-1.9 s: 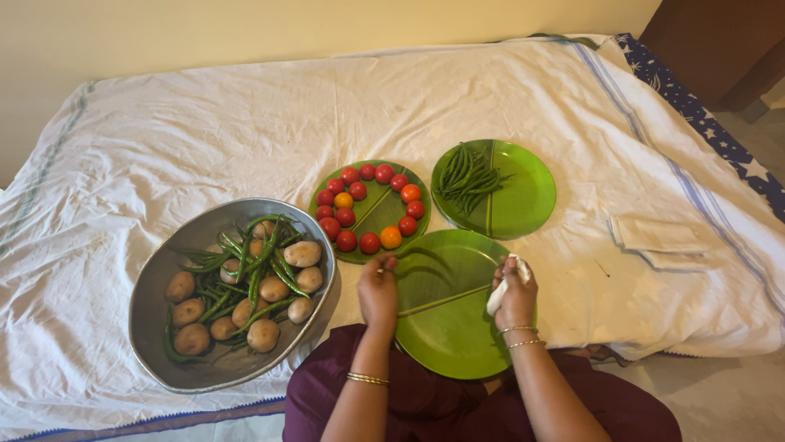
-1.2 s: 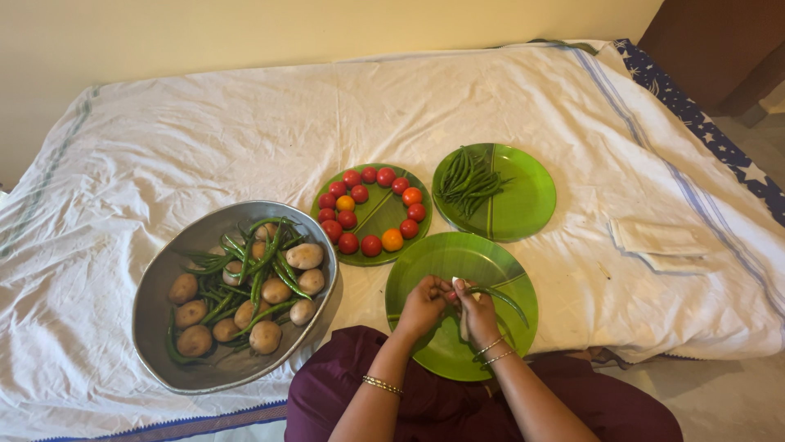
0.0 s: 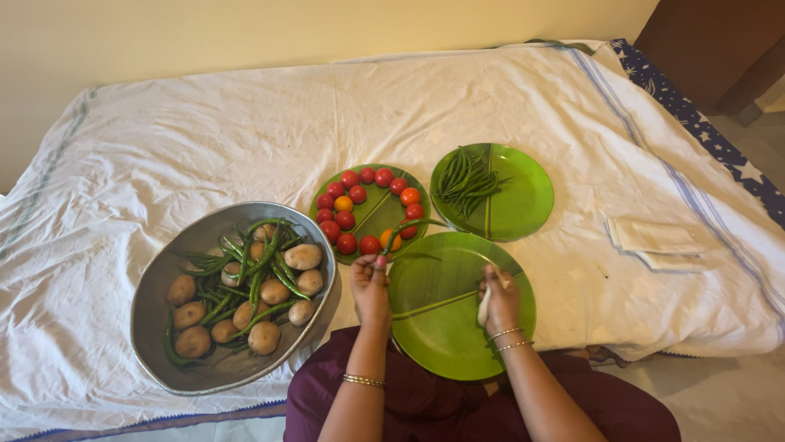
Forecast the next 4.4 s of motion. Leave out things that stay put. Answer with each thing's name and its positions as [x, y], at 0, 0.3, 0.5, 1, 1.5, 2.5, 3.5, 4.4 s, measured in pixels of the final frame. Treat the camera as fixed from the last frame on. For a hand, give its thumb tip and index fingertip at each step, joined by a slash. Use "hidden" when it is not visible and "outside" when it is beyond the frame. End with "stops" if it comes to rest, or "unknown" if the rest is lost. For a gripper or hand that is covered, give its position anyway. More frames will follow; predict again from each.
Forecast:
small white cloth: [487, 298] [466, 302] [468, 303] [468, 299] [467, 301] [472, 297] stops
curved green chili: [412, 225] [471, 285] [477, 283] [470, 282] [448, 284] [443, 299] [443, 300] [437, 307]
left hand: [381, 260]/[375, 257] [441, 292]/[441, 278] [449, 296]/[447, 284] [429, 281]/[422, 271] [408, 264]/[396, 259] [437, 282]/[447, 290] [441, 290]/[448, 296] [438, 287]/[447, 301]
right hand: [489, 267]/[485, 269] [460, 282]/[453, 282] [456, 283]/[455, 284] [455, 284]/[454, 281] [455, 287]/[454, 284] [462, 281]/[457, 281] [458, 281]/[455, 280] [456, 286]/[455, 281]

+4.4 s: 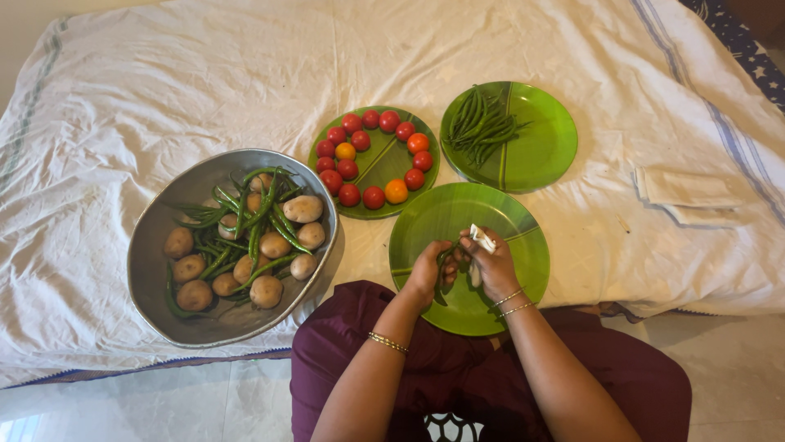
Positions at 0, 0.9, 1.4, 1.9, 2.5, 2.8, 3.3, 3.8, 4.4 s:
small white cloth: [480, 248] [478, 249] [478, 249] [498, 251] [491, 252] stops
curved green chili: [443, 263] [448, 258] [448, 257] [483, 239] stops
left hand: [444, 242]/[454, 257] [447, 245]/[454, 258] [447, 243]/[453, 258] [465, 250]/[472, 264] [473, 265]/[468, 259] [470, 263]/[465, 258] [464, 264]/[460, 260] stops
right hand: [464, 242]/[463, 236] [462, 244]/[461, 238] [463, 243]/[462, 238] [501, 222]/[498, 220] [492, 226]/[481, 224] [488, 230]/[477, 226] [494, 232]/[476, 232] stops

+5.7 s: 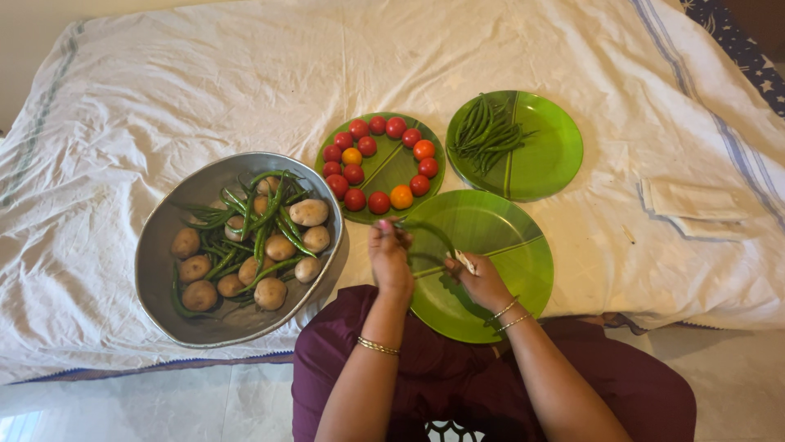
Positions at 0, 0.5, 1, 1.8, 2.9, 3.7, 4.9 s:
small white cloth: [465, 262] [488, 258] [510, 177] [528, 176] [466, 275] [467, 278] [472, 294]
curved green chili: [432, 230] [472, 265] [486, 165] hidden hidden hidden hidden
long green chili: [271, 269] [271, 269] [271, 269] [271, 269] [271, 269] [244, 276] [225, 279]
left hand: [383, 221]/[392, 222] [468, 251]/[470, 241] [465, 246]/[467, 235] [458, 243]/[462, 230] [234, 291]/[230, 289] [217, 292]/[215, 290] [190, 315]/[208, 312]
right hand: [449, 261]/[452, 273] [480, 244]/[472, 241] [492, 169]/[499, 181] [508, 173]/[516, 185] [452, 277]/[454, 270] [450, 280]/[453, 273] [496, 260]/[466, 261]

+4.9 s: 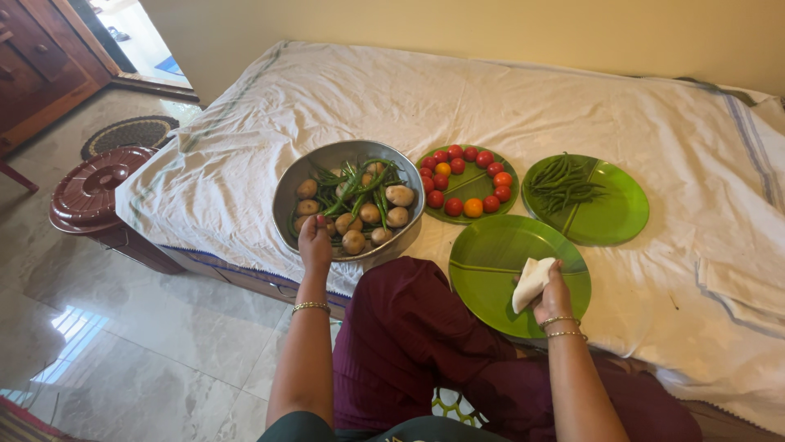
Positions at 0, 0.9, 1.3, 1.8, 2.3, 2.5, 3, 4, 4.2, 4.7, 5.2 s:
small white cloth: [531, 282] [553, 275] [568, 269] [557, 278] [541, 275] [532, 274] [523, 270] [543, 272] [540, 274] stops
long green chili: [347, 206] [506, 236] [565, 277] [562, 279] [521, 274] [519, 273] [517, 270] [475, 228] [494, 226] [559, 276] [552, 269]
left hand: [321, 216]/[329, 223] [471, 243]/[475, 253] [515, 277]/[513, 283] [520, 279]/[512, 282] [515, 258]/[514, 253] [522, 267]/[518, 254] [517, 258]/[514, 255] [442, 214]/[444, 214] [464, 223]/[466, 221] [514, 273]/[512, 266] [504, 255]/[496, 248]
right hand: [561, 255]/[533, 255] [593, 268]/[566, 247] [620, 262]/[579, 238] [584, 256]/[562, 257] [533, 266]/[531, 273] [522, 270]/[528, 267] [520, 273]/[526, 262] [537, 263]/[541, 276] [529, 265]/[526, 272] [525, 260]/[520, 258] [545, 256]/[534, 256]

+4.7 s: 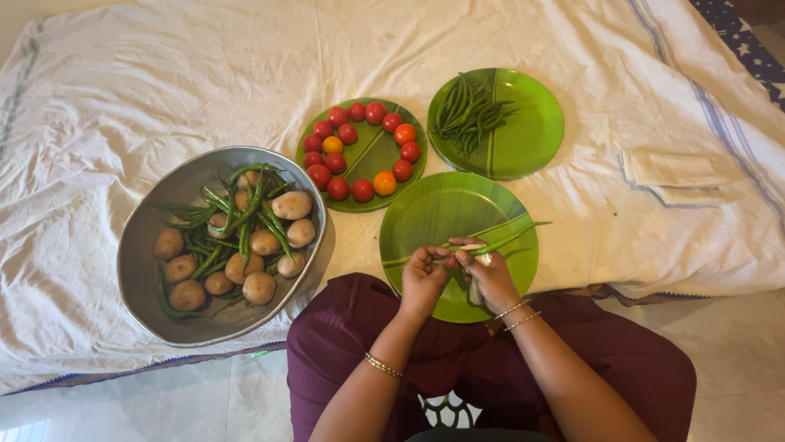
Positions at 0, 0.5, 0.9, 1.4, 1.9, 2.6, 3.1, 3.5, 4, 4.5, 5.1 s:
small white cloth: [478, 260] [483, 265] [501, 260] [496, 262] [491, 263] [498, 261] [501, 260] [497, 260] [495, 262] [487, 267] [482, 272]
long green chili: [497, 243] [488, 240] [461, 236] [455, 243] [452, 244] [466, 240] [458, 230] [467, 235] [469, 247] [474, 247] [485, 245]
left hand: [451, 261]/[447, 254] [435, 250]/[423, 244] [412, 240]/[400, 236] [408, 239]/[397, 232] [408, 237]/[406, 238] [431, 252]/[429, 244] [414, 241]/[412, 234] [429, 249]/[427, 241] [442, 256]/[436, 255] [443, 256]/[446, 278] [444, 257]/[447, 267]
right hand: [460, 253]/[453, 245] [479, 239]/[467, 238] [505, 228]/[496, 226] [496, 232]/[490, 232] [483, 241]/[479, 239] [503, 231]/[494, 230] [510, 228]/[500, 226] [500, 231]/[489, 224] [496, 231]/[487, 231] [481, 239]/[475, 239] [470, 250]/[462, 249]

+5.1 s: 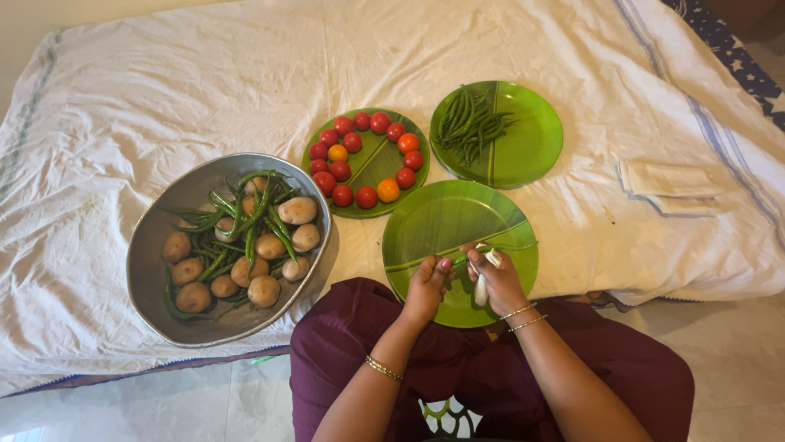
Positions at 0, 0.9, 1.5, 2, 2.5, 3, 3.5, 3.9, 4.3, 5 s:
small white cloth: [483, 275] [475, 276] [499, 268] [479, 262] [506, 279] [608, 261] [487, 265] [496, 274] [521, 264] [458, 276]
long green chili: [487, 249] [487, 245] [464, 241] [511, 260] [530, 263] [397, 208] [514, 277] [492, 255] [427, 231] [471, 259]
left hand: [446, 261]/[449, 271] [452, 263]/[450, 267] [417, 253]/[415, 249] [465, 279]/[467, 282] [471, 279]/[467, 279] [398, 243]/[403, 244] [465, 282]/[462, 279] [438, 257]/[441, 256] [404, 242]/[402, 240] [441, 266]/[445, 259]
right hand: [472, 254]/[464, 253] [463, 260]/[454, 260] [507, 235]/[495, 236] [525, 264]/[482, 233] [539, 237]/[521, 256] [648, 232]/[630, 246] [465, 258]/[466, 260] [503, 234]/[490, 236] [539, 223]/[528, 228] [447, 269]/[446, 251]

